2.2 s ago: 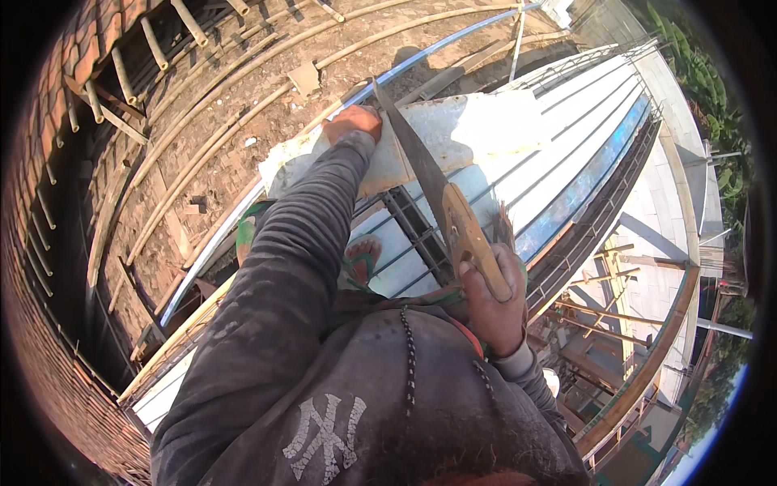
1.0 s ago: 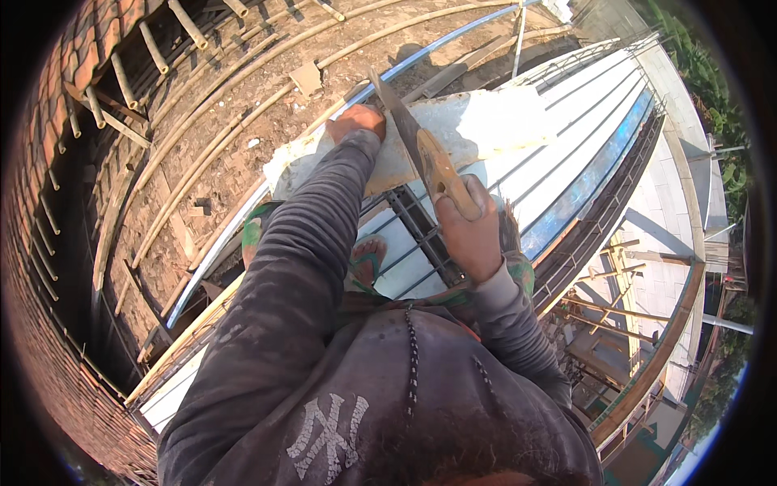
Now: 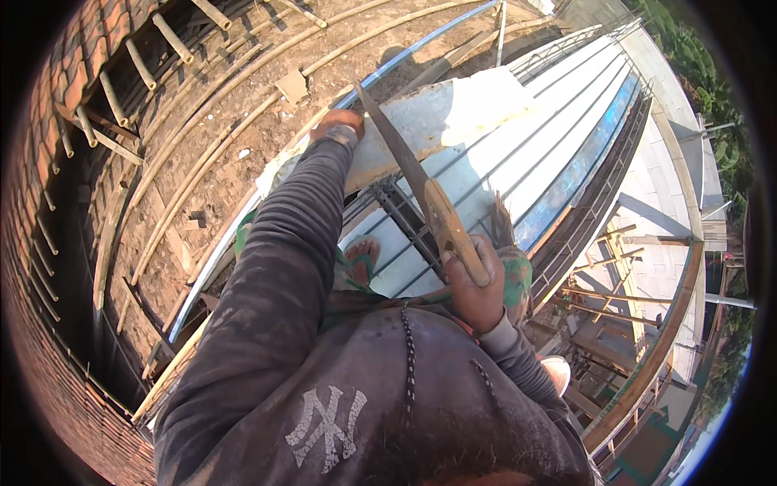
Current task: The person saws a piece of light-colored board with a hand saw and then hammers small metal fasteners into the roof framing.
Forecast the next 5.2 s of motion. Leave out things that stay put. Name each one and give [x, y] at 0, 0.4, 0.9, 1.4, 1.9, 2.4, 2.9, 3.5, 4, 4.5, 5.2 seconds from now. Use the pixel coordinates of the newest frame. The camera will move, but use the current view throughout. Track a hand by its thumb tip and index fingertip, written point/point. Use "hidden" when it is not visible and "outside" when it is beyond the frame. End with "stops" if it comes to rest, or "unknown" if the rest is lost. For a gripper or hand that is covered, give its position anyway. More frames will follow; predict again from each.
hand saw with wooden handle: [425, 191] [409, 150] [409, 167] [411, 179] [424, 198] [424, 182] [400, 157] [414, 191] [418, 194] [425, 205] [415, 188]
long light-colored board: [407, 128] [407, 130] [408, 128] [403, 137] [388, 134] [400, 134] [394, 130] [402, 134] [406, 141] [406, 134] [401, 128]
left hand: [348, 115]/[344, 117] [349, 113]/[344, 118] [350, 121]/[347, 122] [349, 118]/[347, 122] [344, 113]/[337, 116] [354, 115]/[345, 116] [345, 112]/[340, 116] [352, 123]/[351, 126] [357, 128]/[356, 130] [347, 121]/[346, 123] [352, 126]/[349, 127]
right hand: [447, 257]/[454, 255] [425, 213]/[433, 210] [434, 236]/[441, 229] [431, 243]/[438, 239] [465, 267]/[469, 263] [447, 248]/[453, 246] [425, 217]/[429, 213] [440, 264]/[447, 258] [442, 269]/[450, 262] [448, 283]/[455, 276] [443, 251]/[450, 249]

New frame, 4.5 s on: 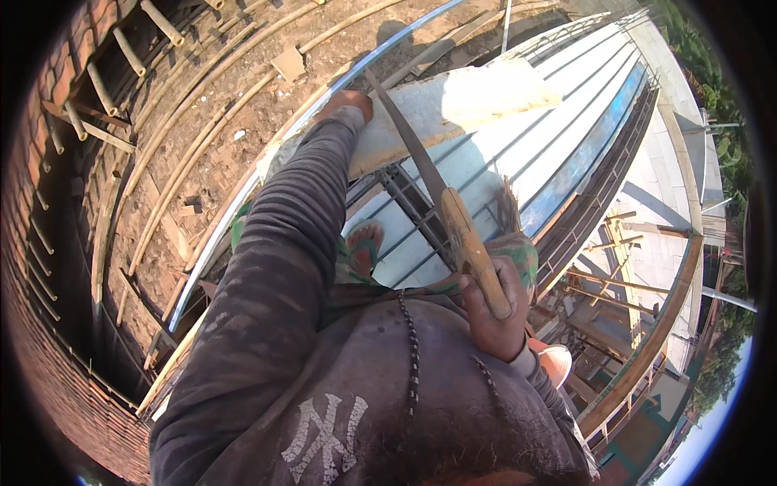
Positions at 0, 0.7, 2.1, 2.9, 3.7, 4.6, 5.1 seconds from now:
hand saw with wooden handle: [443, 198] [429, 177] [455, 202] [451, 200] [448, 181] [468, 216] [437, 160]
long light-colored board: [415, 117] [410, 109] [413, 114] [431, 104] [420, 122] [424, 122] [426, 118]
left hand: [353, 102]/[352, 104] [358, 107]/[355, 108] [360, 91]/[346, 95] [369, 159]/[336, 106] [382, 155]/[351, 114] [381, 152]/[350, 117] [390, 149]/[360, 124]
right hand: [464, 281]/[471, 273] [458, 244]/[465, 242] [480, 280]/[485, 277] [478, 286]/[486, 280] [475, 254]/[482, 249] [497, 290]/[503, 284] [461, 231]/[467, 227]

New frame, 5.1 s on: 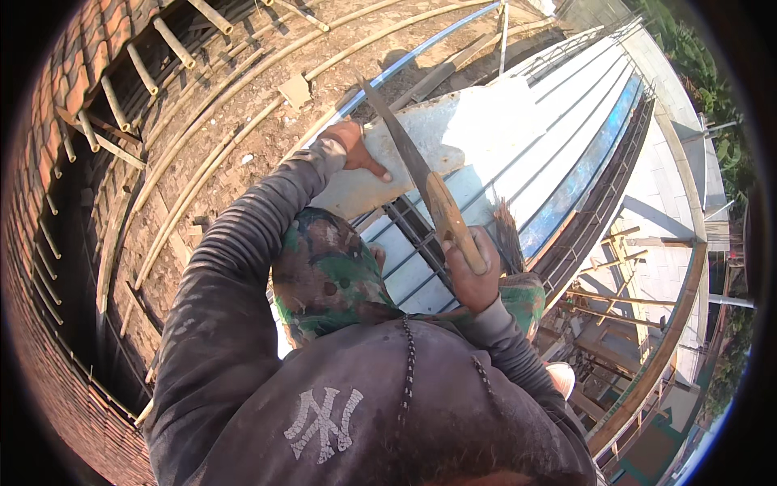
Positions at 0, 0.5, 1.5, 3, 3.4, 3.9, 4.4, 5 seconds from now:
hand saw with wooden handle: [427, 182] [430, 195] [425, 186] [415, 186] [417, 189] [438, 229] [439, 211] [451, 241]
left hand: [385, 174]/[358, 150] [378, 171]/[350, 146] [377, 174]/[354, 153] [377, 175]/[364, 159] [379, 175]/[371, 157] [374, 172]/[363, 154] [371, 164]/[366, 150] [373, 163]/[364, 153]
right hand: [452, 249]/[458, 245] [460, 262]/[463, 258] [448, 246]/[453, 241] [437, 260]/[444, 253] [438, 268]/[446, 260] [463, 307]/[470, 298] [471, 279]/[476, 276] [482, 321]/[488, 314]

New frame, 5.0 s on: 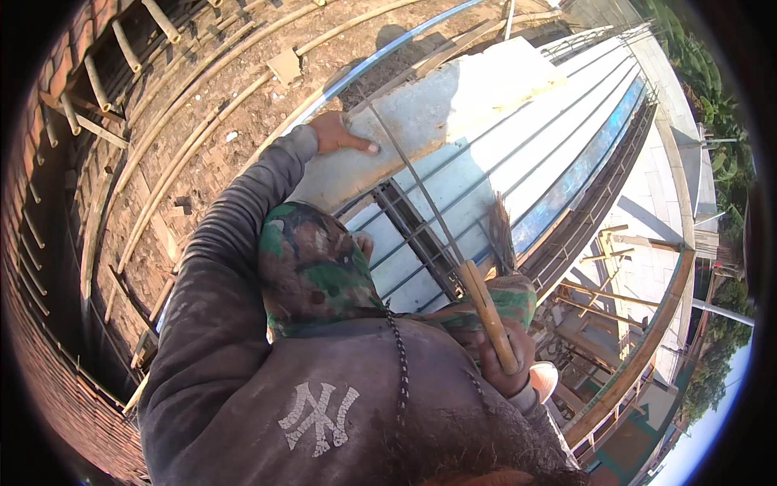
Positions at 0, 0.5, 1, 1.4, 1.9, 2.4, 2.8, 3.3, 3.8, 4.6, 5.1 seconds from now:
hand saw with wooden handle: [452, 243] [417, 184] [434, 210] [408, 170] [435, 216] [406, 164] [453, 226] [458, 233] [411, 157] [404, 164] [417, 195]
long light-colored board: [419, 119] [399, 112] [411, 117] [399, 111] [404, 124] [401, 112] [407, 113] [410, 114] [416, 120] [416, 114] [416, 128]
left hand: [370, 150]/[360, 137] [367, 148]/[349, 139] [370, 152]/[355, 137] [365, 147]/[349, 137] [365, 155]/[334, 120] [369, 154]/[333, 121] [367, 150]/[324, 121] [370, 152]/[332, 125] [371, 155]/[333, 117] [367, 151]/[349, 137] [369, 158]/[347, 143]
right hand: [478, 330]/[485, 323] [438, 247]/[445, 246] [466, 283]/[471, 282] [438, 236]/[443, 234] [464, 298]/[470, 298] [436, 230]/[441, 234] [485, 307]/[488, 304] [495, 322]/[498, 313] [446, 230]/[453, 232] [427, 228]/[435, 227] [439, 269]/[447, 270]

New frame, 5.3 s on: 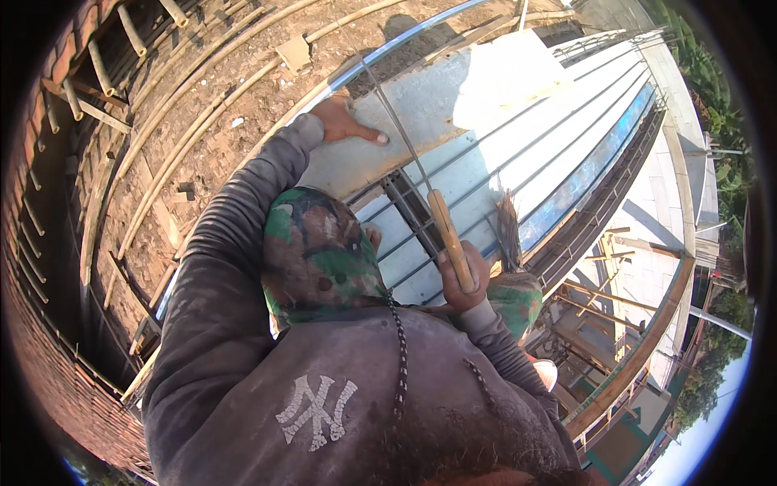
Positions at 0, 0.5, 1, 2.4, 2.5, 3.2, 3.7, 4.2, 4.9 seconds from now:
hand saw with wooden handle: [429, 187] [430, 195] [448, 228] [424, 178] [425, 178] [428, 190] [438, 175] [533, 191] [554, 227]
long light-colored board: [425, 112] [427, 114] [426, 110] [417, 98] [417, 98] [424, 110] [411, 93] [423, 102] [420, 120]
left hand: [381, 143]/[362, 127] [383, 144]/[361, 131] [381, 143]/[351, 129] [375, 139]/[359, 121] [375, 138]/[361, 125] [380, 143]/[366, 133] [371, 135]/[355, 124] [368, 140]/[328, 106] [369, 124]/[323, 112]
right hand: [443, 257]/[449, 255] [446, 264]/[454, 260] [470, 310]/[476, 305] [441, 237]/[448, 239] [444, 238]/[450, 238] [450, 268]/[456, 263] [465, 247]/[473, 253] [534, 284]/[542, 282] [554, 161]/[566, 161]

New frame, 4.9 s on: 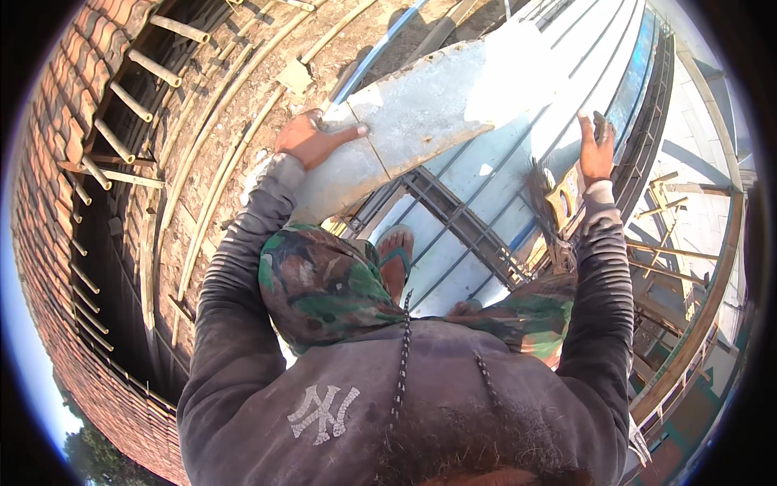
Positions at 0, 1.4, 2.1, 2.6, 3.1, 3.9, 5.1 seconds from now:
long light-colored board: [419, 112] [515, 52] [594, 73] [530, 59] [568, 59] [687, 350] [664, 286]
short light-colored board piece: hidden hidden hidden hidden outside [626, 127] [619, 269]
left hand: [365, 130]/[324, 129] outside outside outside outside/[417, 10] [576, 93]/[578, 99] [654, 193]/[643, 195]
right hand: [578, 120]/[593, 116] [664, 92]/[673, 85] [743, 218]/[734, 210] [672, 140]/[666, 142] [626, 124]/[607, 127] [666, 394]/[664, 396] [648, 381]/[649, 365]

